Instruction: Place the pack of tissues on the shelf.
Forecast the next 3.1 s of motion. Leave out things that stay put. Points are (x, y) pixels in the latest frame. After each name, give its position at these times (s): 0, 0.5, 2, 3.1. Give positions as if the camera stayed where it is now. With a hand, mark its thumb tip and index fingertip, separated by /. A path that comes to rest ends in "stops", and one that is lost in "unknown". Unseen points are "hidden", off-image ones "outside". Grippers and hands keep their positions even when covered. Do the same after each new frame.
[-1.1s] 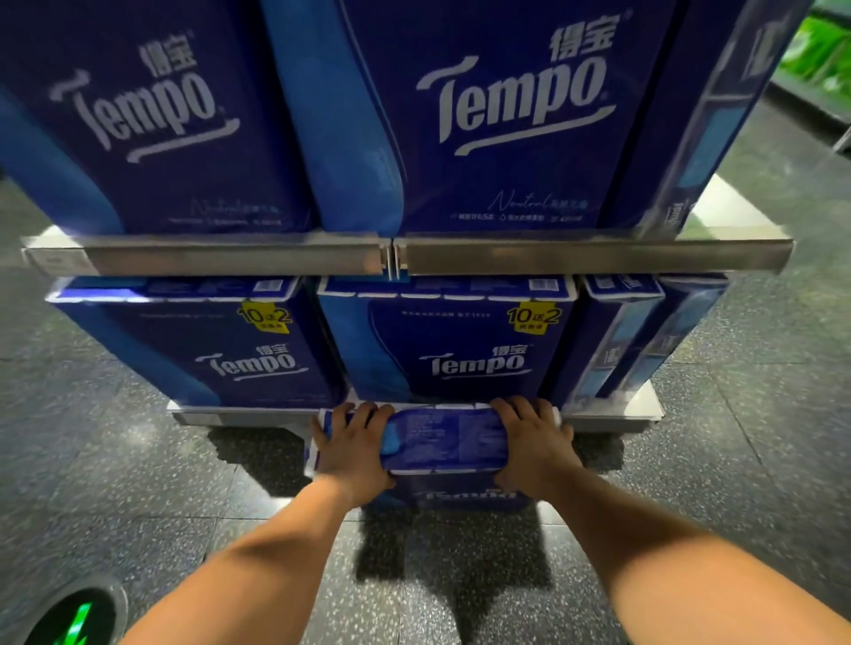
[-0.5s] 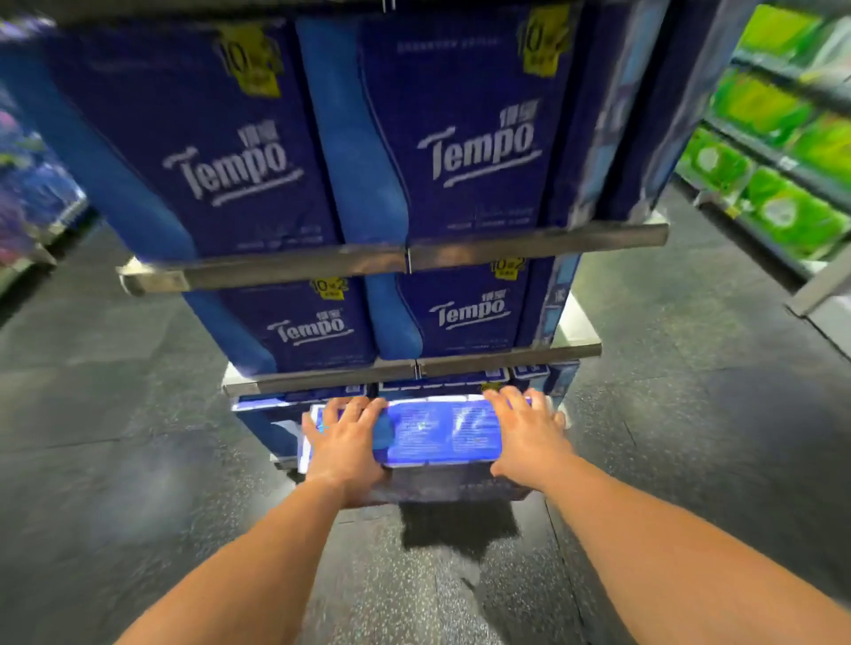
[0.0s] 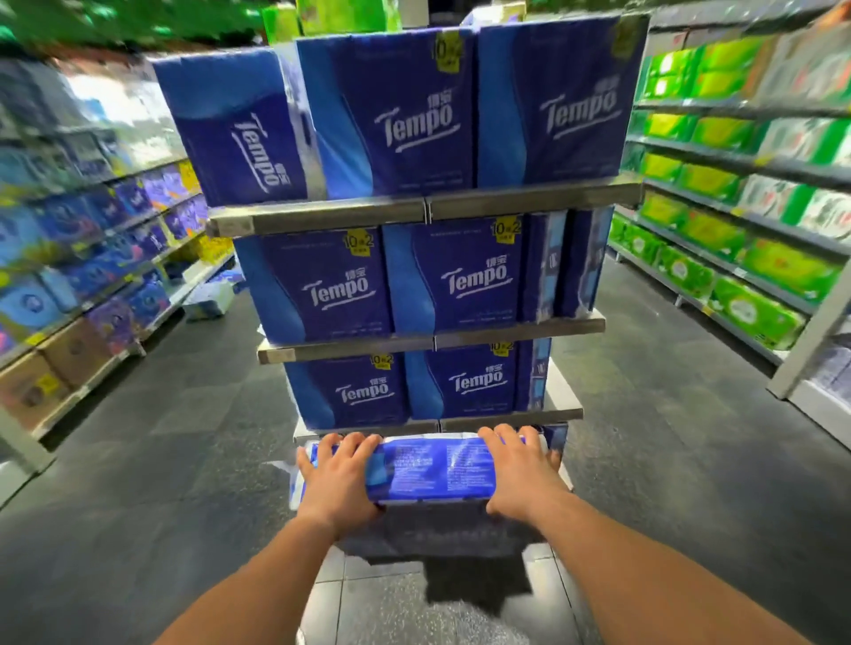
blue Tempo tissue pack: (432, 495) (324, 553) (75, 104) (231, 142)
left hand: (388, 503)/(378, 439) (266, 556)/(268, 461) (27, 131)/outside (189, 89)/(179, 47)
right hand: (482, 504)/(483, 426) (391, 566)/(400, 460) (153, 120)/(126, 15) (260, 76)/(264, 43)

